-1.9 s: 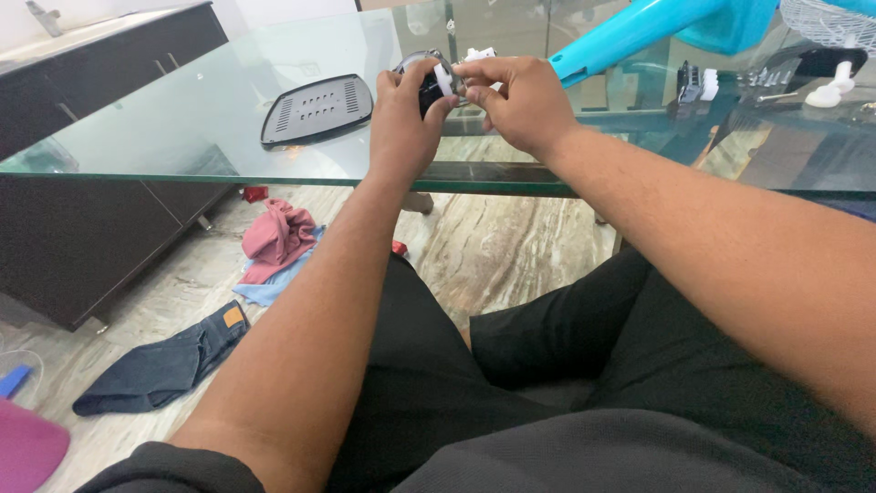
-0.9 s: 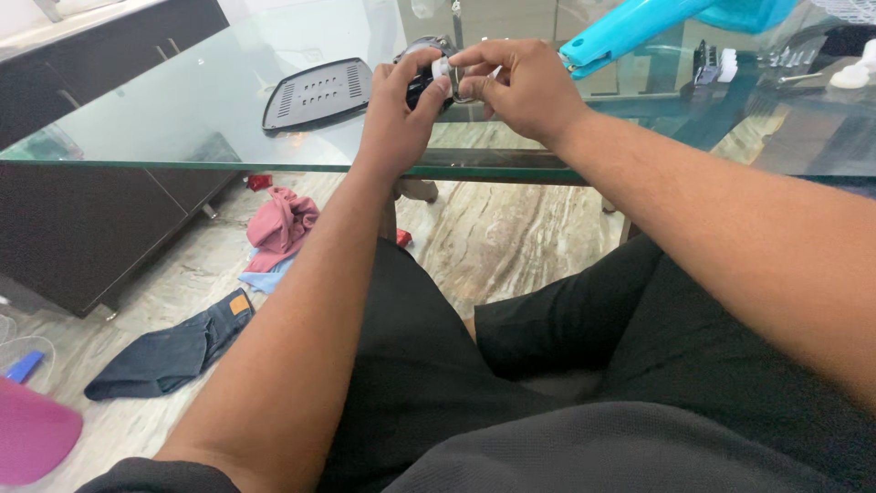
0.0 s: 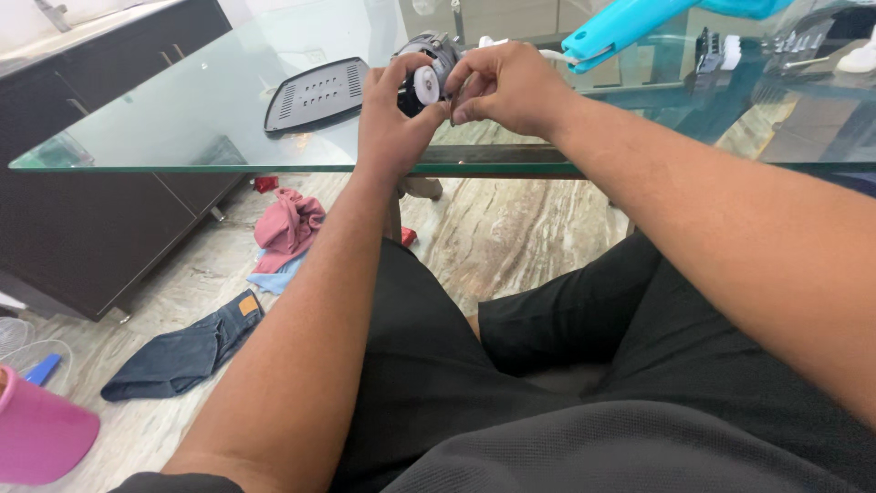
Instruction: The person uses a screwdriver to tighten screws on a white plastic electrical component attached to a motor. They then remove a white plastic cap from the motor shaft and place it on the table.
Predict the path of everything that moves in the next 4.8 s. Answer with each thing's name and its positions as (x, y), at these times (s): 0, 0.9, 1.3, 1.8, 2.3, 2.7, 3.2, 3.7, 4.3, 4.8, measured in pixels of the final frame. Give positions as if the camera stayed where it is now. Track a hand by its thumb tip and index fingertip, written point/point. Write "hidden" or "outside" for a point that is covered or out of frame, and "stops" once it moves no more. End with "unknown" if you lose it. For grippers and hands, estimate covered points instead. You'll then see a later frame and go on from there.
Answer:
white plastic wired bracket: (493, 45) (495, 57) (494, 52) (488, 40) (484, 29) (486, 49) stops
left hand: (440, 108)/(425, 62) (428, 76)/(406, 35) (426, 73)/(404, 38) (392, 54)/(399, 45) (402, 57)/(405, 45) (413, 61)/(406, 31) (401, 53)/(429, 62) (434, 98)/(427, 57) (425, 83)/(429, 62) (444, 113)/(424, 63)
right hand: (460, 116)/(453, 96) (499, 68)/(508, 42) (504, 64)/(508, 35) (505, 46)/(518, 32) (486, 59)/outside (475, 98)/(456, 74) (464, 118)/(447, 99) (456, 119)/(447, 92) (442, 103)/(445, 76) (444, 100)/(448, 68)

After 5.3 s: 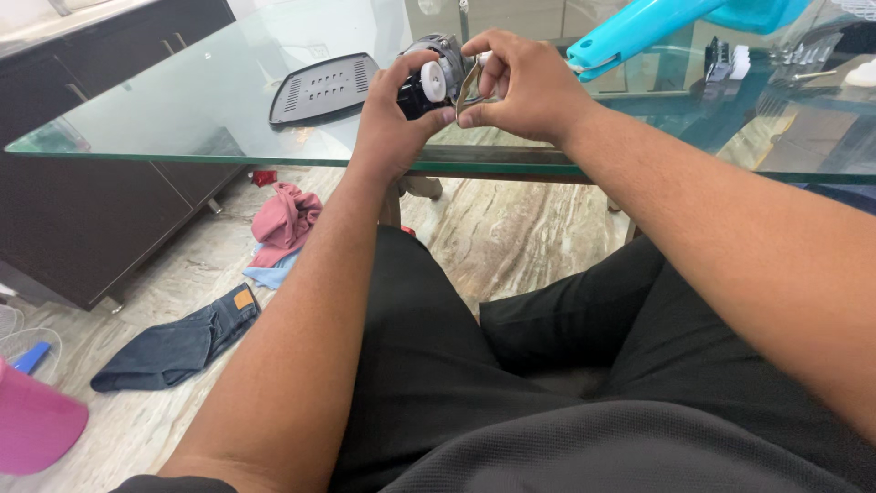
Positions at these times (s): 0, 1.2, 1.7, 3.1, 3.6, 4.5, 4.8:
electric fan motor with white gear wheel: (431, 74) (429, 71) (431, 72) (436, 87) (424, 93) (431, 81) (432, 79)
white plastic wired bracket: (489, 62) (502, 64) (503, 65) (506, 56) (503, 57) (505, 66) (506, 66)
left hand: (452, 121)/(432, 59) (460, 92)/(440, 62) (455, 94)/(432, 60) unknown
right hand: (460, 127)/(467, 54) (488, 99)/(508, 44) (491, 108)/(499, 31) (500, 72)/(505, 51) (499, 72)/(502, 56) (496, 79)/(505, 66) (492, 75)/(501, 63)

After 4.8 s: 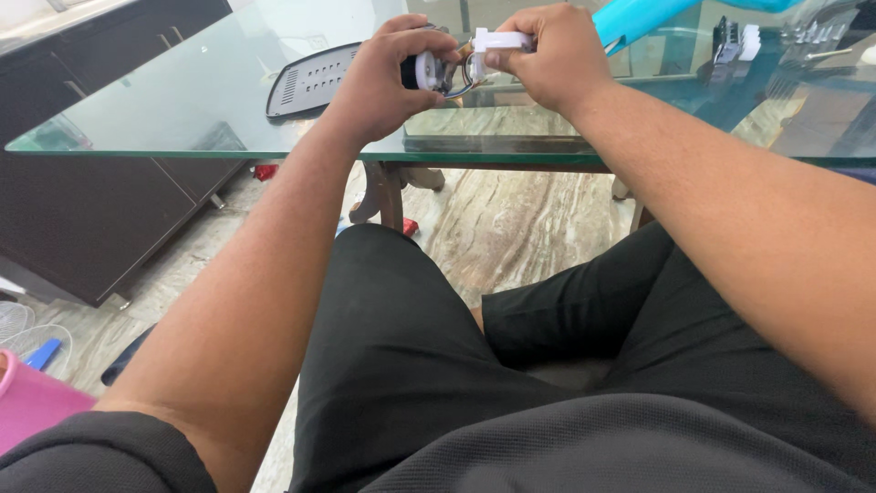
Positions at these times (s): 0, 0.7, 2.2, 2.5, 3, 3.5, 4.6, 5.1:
electric fan motor with white gear wheel: (426, 64) (428, 64) (408, 70) stops
white plastic wired bracket: (498, 47) (497, 36) (481, 78) (485, 76) (487, 70) (492, 74) (484, 81) (481, 84)
left hand: (440, 106)/(451, 53) (446, 109)/(447, 52) (406, 125)/(406, 67) (415, 121)/(411, 62) (422, 112)/(408, 55) (431, 118)/(412, 63) (439, 121)/(395, 54) (430, 114)/(395, 54)
right hand: (488, 59)/(497, 47) (486, 53)/(497, 43) (453, 107)/(465, 67) (461, 103)/(470, 67) (461, 99)/(486, 39) (488, 104)/(494, 33) (507, 84)/(485, 40) (500, 87)/(480, 38)

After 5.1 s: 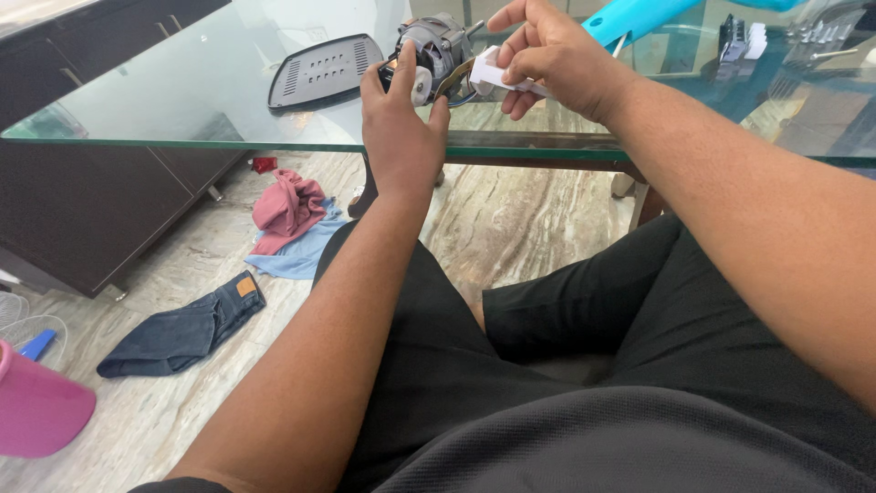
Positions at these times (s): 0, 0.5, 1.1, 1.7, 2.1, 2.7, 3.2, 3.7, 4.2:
white plastic wired bracket: (495, 71) (494, 72) (497, 72) (501, 67) (501, 67) (504, 68) (515, 59) stops
left hand: (441, 102)/(408, 39) (444, 97)/(407, 39) (445, 93)/(399, 42) (421, 94)/(406, 42) (424, 97)/(420, 54) (431, 103)/(428, 56) (435, 95)/(426, 52) stops
right hand: (515, 75)/(495, 25) (508, 72)/(501, 60) (489, 44)/(511, 36) (483, 91)/(486, 36) (479, 84)/(486, 39) (483, 86)/(492, 43) (530, 41)/(563, 12) unknown

